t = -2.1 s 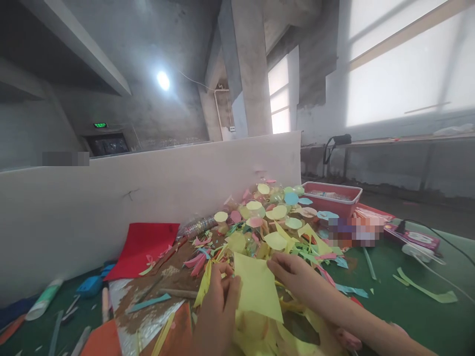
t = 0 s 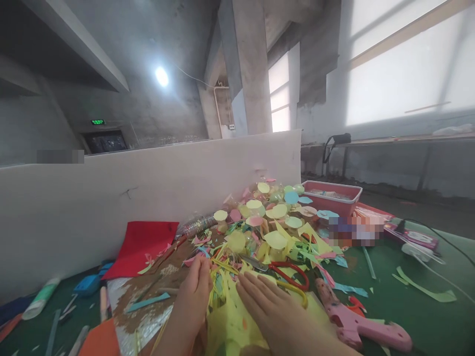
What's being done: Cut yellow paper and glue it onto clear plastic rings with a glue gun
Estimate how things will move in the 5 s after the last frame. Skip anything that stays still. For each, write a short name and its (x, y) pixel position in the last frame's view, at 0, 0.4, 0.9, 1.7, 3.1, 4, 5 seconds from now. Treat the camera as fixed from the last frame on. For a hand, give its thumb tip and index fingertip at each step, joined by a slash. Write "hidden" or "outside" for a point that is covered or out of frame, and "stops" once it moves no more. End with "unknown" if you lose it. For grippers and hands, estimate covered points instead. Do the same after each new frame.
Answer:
yellow paper piece: (232, 318) (232, 317) (238, 302) (252, 289) (243, 291) (251, 285) (229, 269)
left hand: (211, 259)/(211, 274) (218, 264)/(219, 278) (232, 305)/(235, 302) (250, 312)/(252, 290) (248, 315)/(249, 301) (240, 263)/(229, 263) (230, 264)/(213, 250)
right hand: (240, 347)/(232, 280) (239, 334)/(238, 275) (241, 318)/(238, 268) (249, 327)/(241, 277) (249, 332)/(240, 283) (272, 276)/(262, 264) (273, 273)/(271, 286)

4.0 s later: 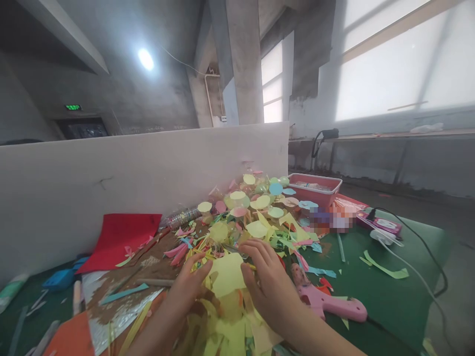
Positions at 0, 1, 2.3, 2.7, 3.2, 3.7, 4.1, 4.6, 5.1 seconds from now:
yellow paper piece: (227, 274) (205, 259) (197, 263) (198, 262) (199, 259) (197, 255) (193, 252) (194, 253) (195, 257)
red and yellow scissors: (260, 263) (260, 263) (246, 257) (245, 257) (245, 253) (241, 249) (239, 254) (235, 262) (235, 263)
left hand: (216, 253)/(208, 254) (205, 255)/(190, 242) (196, 256)/(187, 246) (199, 258)/(185, 245) (198, 257)/(189, 250) (197, 255)/(191, 244) (192, 251)/(188, 241) (193, 252)/(189, 239) (197, 255)/(194, 244)
right hand: (245, 264)/(237, 253) (248, 262)/(246, 274) (266, 266)/(260, 266) (268, 265)/(259, 263) (260, 262)/(257, 257) (240, 258)/(245, 269) (234, 271)/(244, 268) (229, 287)/(242, 280) (229, 281)/(242, 283)

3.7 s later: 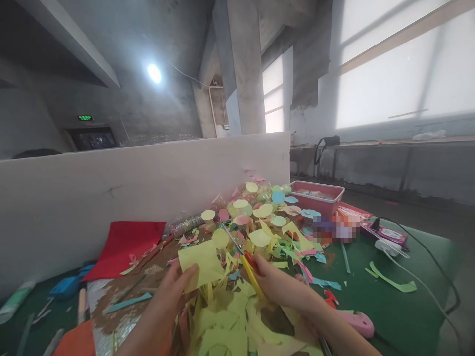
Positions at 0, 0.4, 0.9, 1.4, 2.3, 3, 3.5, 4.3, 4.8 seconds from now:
yellow paper piece: (201, 264) (198, 261) (199, 262) (200, 266) (201, 267) (201, 265) (202, 269) (205, 273) (204, 270)
red and yellow scissors: (245, 259) (243, 264) (239, 272) (239, 273) (241, 276) (242, 276) (240, 276) (243, 277) (244, 273)
left hand: (201, 264)/(196, 252) (197, 260)/(192, 249) (198, 261)/(194, 248) (202, 264)/(198, 252) (203, 264)/(200, 254) (203, 262)/(200, 255) (204, 266)/(199, 258) (214, 274)/(209, 266) (211, 269)/(207, 259)
right hand: (244, 268)/(250, 279) (239, 282)/(248, 279) (234, 298)/(246, 290) (233, 292)/(246, 294) (235, 295)/(251, 298) (236, 295)/(255, 296) (233, 297)/(253, 296) (235, 292)/(245, 302) (240, 279)/(252, 299)

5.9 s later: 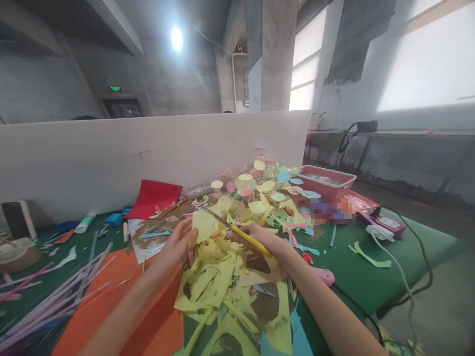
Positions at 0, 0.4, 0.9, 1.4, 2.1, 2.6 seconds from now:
yellow paper piece: (204, 225) (202, 225) (200, 228) (197, 230) (195, 232) hidden
right hand: (229, 241)/(248, 243) (230, 241)/(248, 243) (226, 249)/(246, 250) (229, 245)/(247, 247) (225, 249)/(243, 249) (225, 248)/(238, 252)

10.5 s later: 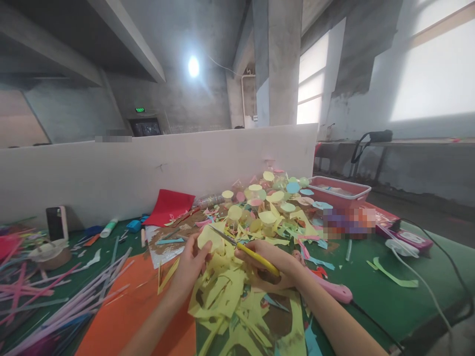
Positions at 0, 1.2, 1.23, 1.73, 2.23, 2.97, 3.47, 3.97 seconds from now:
yellow paper piece: (211, 238) (211, 242) (212, 241) (219, 245) (225, 250) (230, 250) (235, 249) (235, 247)
red and yellow scissors: (240, 246) (245, 242) (245, 242) (247, 233) (252, 241) (270, 240) stops
clear plastic ring: hidden hidden hidden (220, 240) (224, 241) (230, 237) (234, 238) (234, 237)
left hand: (213, 240)/(208, 236) (211, 237)/(212, 233) (211, 237)/(211, 234) (215, 241)/(212, 236) (221, 247)/(221, 242) (223, 258)/(224, 260) (225, 260)/(226, 264) unknown
right hand: (236, 258)/(252, 263) (238, 254)/(260, 258) (238, 253)/(260, 257) (251, 243)/(255, 240) (254, 251)/(256, 243) (232, 268)/(235, 219) (234, 264)/(232, 221) (233, 267)/(230, 223)

